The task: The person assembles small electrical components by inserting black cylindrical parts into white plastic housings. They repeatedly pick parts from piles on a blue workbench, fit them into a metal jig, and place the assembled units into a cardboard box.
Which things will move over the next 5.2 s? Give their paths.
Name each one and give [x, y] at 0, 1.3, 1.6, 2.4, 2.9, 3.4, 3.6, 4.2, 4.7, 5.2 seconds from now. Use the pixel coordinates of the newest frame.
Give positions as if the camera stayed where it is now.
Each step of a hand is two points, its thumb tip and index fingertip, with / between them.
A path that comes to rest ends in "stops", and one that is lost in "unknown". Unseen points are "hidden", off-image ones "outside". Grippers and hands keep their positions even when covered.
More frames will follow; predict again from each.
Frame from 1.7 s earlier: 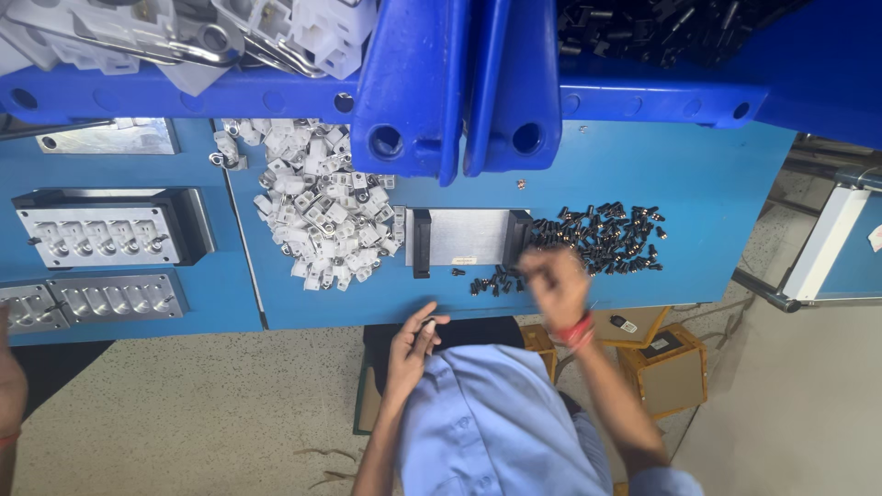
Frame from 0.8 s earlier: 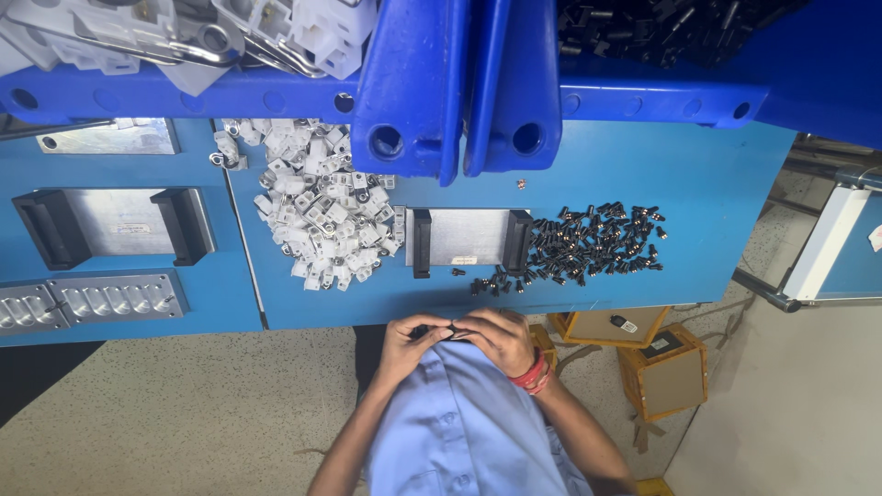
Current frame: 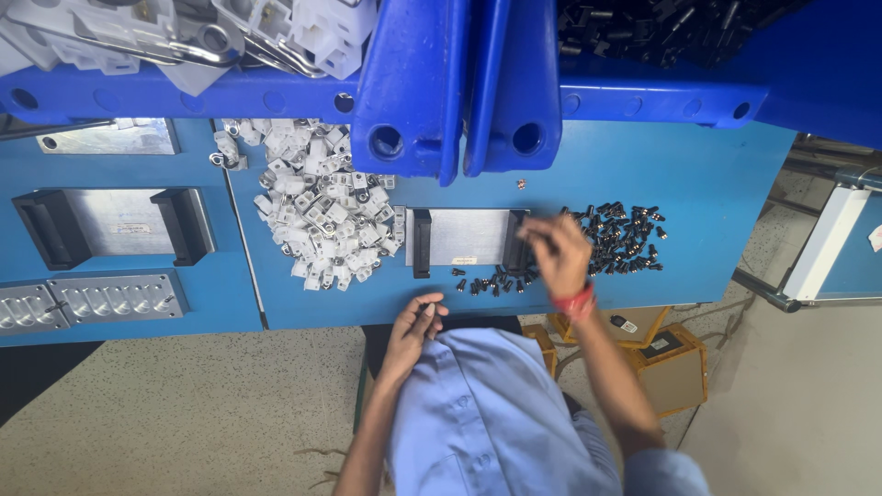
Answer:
thin black hand tool: [549, 244] [482, 349] [483, 365] hidden hidden [489, 355] hidden hidden hidden hidden
left hand: [432, 309]/[442, 300] [454, 338]/[461, 329] [457, 356]/[460, 349] [441, 310]/[448, 294] [447, 321]/[446, 313] [461, 369]/[459, 331] [477, 325]/[464, 301] [452, 311]/[449, 281] [412, 329]/[420, 321] [378, 333]/[383, 343]
right hand: [533, 231]/[524, 223] [470, 348]/[469, 337] [468, 361]/[469, 349] [510, 259]/[504, 249] [505, 294]/[490, 292] [468, 365]/[465, 349] [471, 333]/[469, 318] [485, 202]/[484, 182] [464, 302]/[457, 305] [399, 343]/[387, 338]

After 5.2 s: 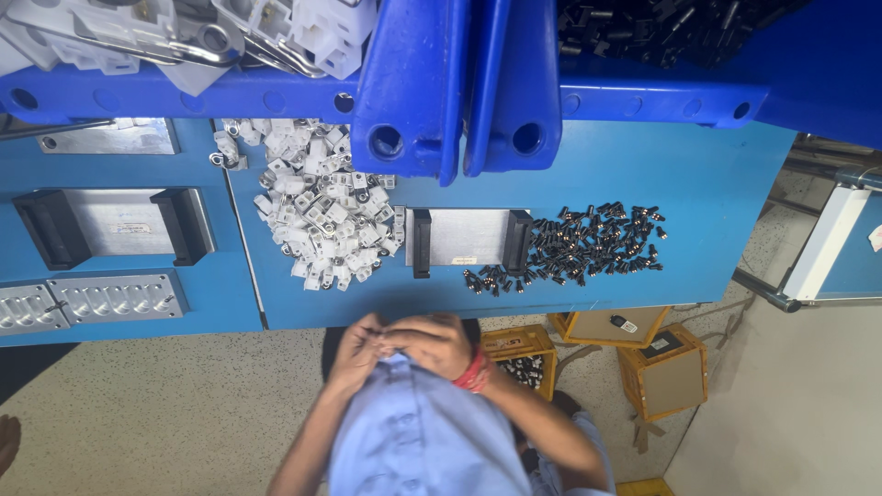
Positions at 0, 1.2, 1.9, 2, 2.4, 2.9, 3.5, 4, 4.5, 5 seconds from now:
five-slot metal jig plate: [119, 298] [379, 326] [474, 249] stops
thin black hand tool: hidden hidden [545, 323] [530, 319] [486, 333] [452, 346] [466, 363] [475, 362] [481, 320] [487, 285]
white plastic housing: hidden hidden hidden [370, 260] [403, 305] [419, 326] [424, 324] [422, 321] [440, 251] [440, 249]
white plastic housing: hidden hidden hidden hidden hidden hidden hidden hidden [367, 271] [414, 317]
left hand: [378, 333]/[383, 343] [430, 376]/[423, 310] [434, 262]/[424, 247] [386, 260]/[379, 253] [405, 310]/[391, 302] [420, 325]/[419, 320] [428, 327]/[431, 307] [432, 333]/[430, 305] [355, 299]/[374, 274] [425, 320]/[413, 317]
right hand: [400, 343]/[387, 338] [437, 322]/[446, 306] [528, 323]/[529, 315] [514, 323]/[514, 315] [465, 332]/[466, 326] [420, 337]/[432, 330] [464, 368]/[455, 356] [454, 354]/[445, 343] [433, 265]/[444, 239] [469, 299]/[474, 285]

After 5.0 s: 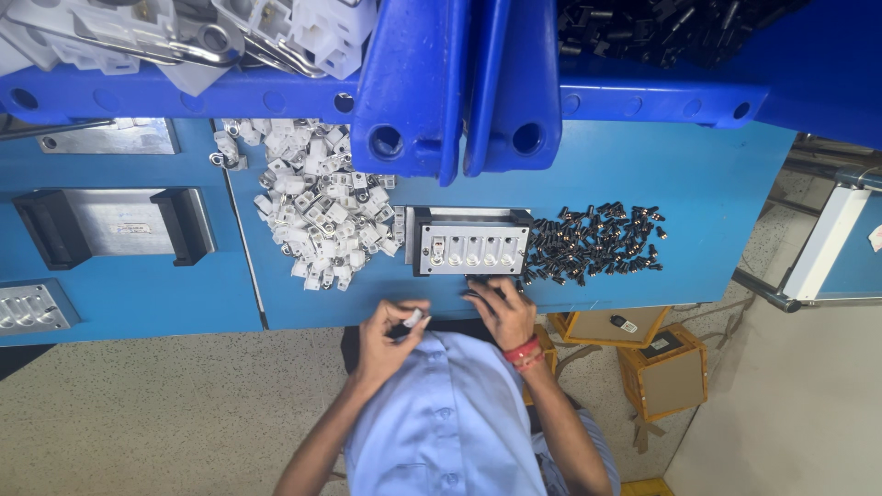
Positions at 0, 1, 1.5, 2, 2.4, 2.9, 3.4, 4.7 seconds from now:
thin black hand tool: [485, 285] [441, 375] hidden hidden hidden [454, 329] [447, 358] hidden
white plastic housing: [412, 317] [402, 324] [441, 325] [456, 248] stops
white plastic housing: hidden hidden hidden hidden [393, 309] [414, 329] [416, 325] [474, 248]
left hand: [423, 319]/[411, 317] [404, 329]/[412, 307] [436, 361]/[439, 309] [383, 263]/[390, 246] [387, 309]/[400, 294] [417, 337]/[426, 312] [418, 338]/[426, 312] [427, 321]/[416, 314]
right hand: [468, 299]/[472, 285] [439, 380]/[429, 367] [437, 339]/[446, 314] [457, 274]/[471, 246] [455, 276]/[470, 273] [427, 328]/[430, 314] [441, 371]/[436, 358] [471, 295]/[476, 279]

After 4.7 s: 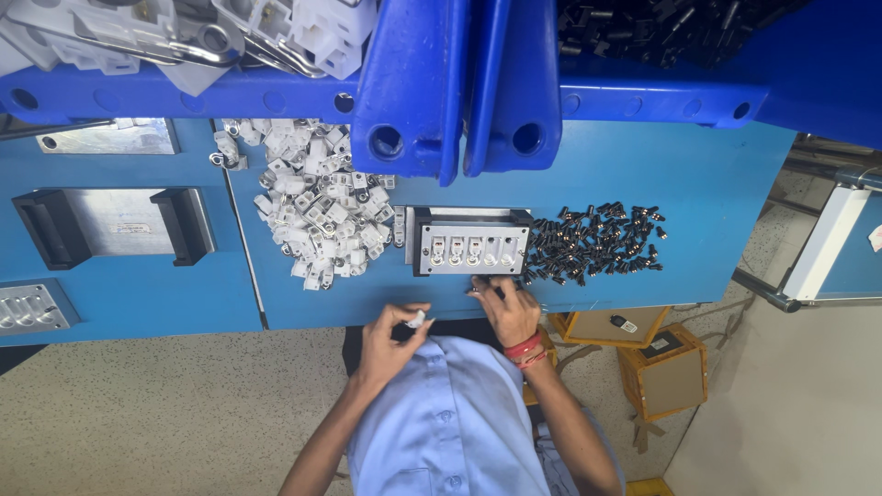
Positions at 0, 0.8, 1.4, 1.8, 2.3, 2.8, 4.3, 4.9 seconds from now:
thin black hand tool: hidden hidden hidden [506, 268] [500, 290] hidden hidden [532, 265]
white plastic housing: [415, 318] [410, 321] [442, 326] [492, 250] [125, 233] stops
white plastic housing: hidden hidden hidden hidden [400, 308] [429, 308] [433, 314] [149, 232]
left hand: [427, 322]/[416, 315] [408, 328]/[419, 303] [445, 362]/[445, 311] [366, 281]/[351, 274] [405, 312]/[392, 311] [435, 315]/[434, 294] [445, 344]/[449, 303] [445, 294]/[451, 274]
right hand: [472, 296]/[476, 280] [458, 378]/[446, 364] [437, 352]/[451, 322] [487, 261]/[501, 238] [475, 294]/[482, 286] [472, 288]/[477, 276] [454, 375]/[455, 359] [503, 265]/[528, 241]

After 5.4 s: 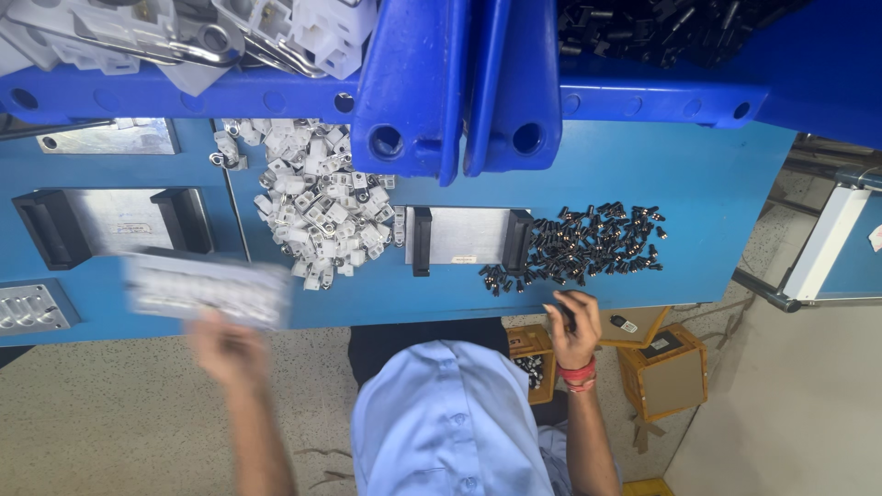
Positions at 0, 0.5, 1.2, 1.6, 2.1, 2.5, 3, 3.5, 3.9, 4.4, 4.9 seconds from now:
five-slot metal jig plate: [208, 289] [99, 238] stops
five-slot metal jig plate: [28, 309] [25, 307] [471, 271] [475, 248] stops
thin black hand tool: [566, 317] [483, 325] [529, 332] [526, 328] [506, 309] [498, 326] [487, 353] [473, 385] [490, 345] [508, 303] [485, 327]
white plastic housing: hidden hidden hidden hidden hidden [390, 318] [418, 335] [414, 328] [447, 273] [440, 249] [440, 249]
white plastic housing: hidden hidden hidden hidden hidden [354, 285] [354, 285] [354, 285] [354, 285] [358, 324] [423, 326]
left hand: [218, 316]/[201, 286] [79, 314]/[39, 294] [488, 300]/[531, 237] [498, 296]/[499, 242] [370, 294]/[358, 279] [397, 332]/[393, 321] [418, 340]/[426, 317] [425, 341]/[424, 311] [372, 303]/[349, 295] [363, 329]/[357, 309] [431, 328]/[438, 309]
right hand: [550, 305]/[557, 292] [465, 313]/[470, 298] [516, 326]/[520, 310] [511, 318]/[515, 304] [491, 301]/[497, 292] [425, 354]/[426, 344] [461, 356]/[447, 343] [449, 375]/[441, 367] [440, 284]/[450, 258] [490, 296]/[497, 280] [477, 293]/[483, 292]

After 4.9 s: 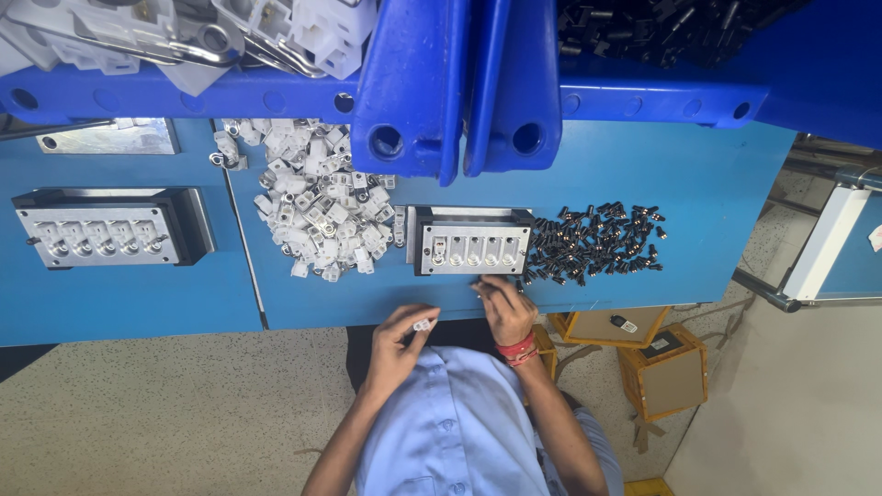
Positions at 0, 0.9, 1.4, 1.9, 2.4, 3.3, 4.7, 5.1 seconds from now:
thin black hand tool: [483, 327] [434, 376] [466, 374] [490, 326] [508, 291] [451, 329] [510, 301] [506, 295]
white plastic housing: [422, 325] [404, 329] [409, 327] [458, 250] stops
white plastic housing: [331, 274] [331, 274] [331, 274] [331, 273] [351, 291] [418, 323] [475, 248] [475, 248]
white plastic housing: [299, 269] [299, 269] [299, 269] [299, 269] [299, 269] [299, 269] [287, 298] [416, 320]
left hand: [429, 327]/[436, 309] [407, 334]/[413, 310] [412, 332]/[417, 306] [341, 288]/[331, 274] [360, 298]/[345, 296] [429, 332]/[432, 309] [288, 303]/[277, 289] [423, 331]/[423, 310]
right hand: [476, 292]/[482, 292] [428, 389]/[424, 376] [441, 364]/[438, 354] [447, 263]/[463, 239] [483, 297]/[487, 284] [457, 330]/[448, 324] [491, 292]/[500, 281] [490, 285]/[503, 279]

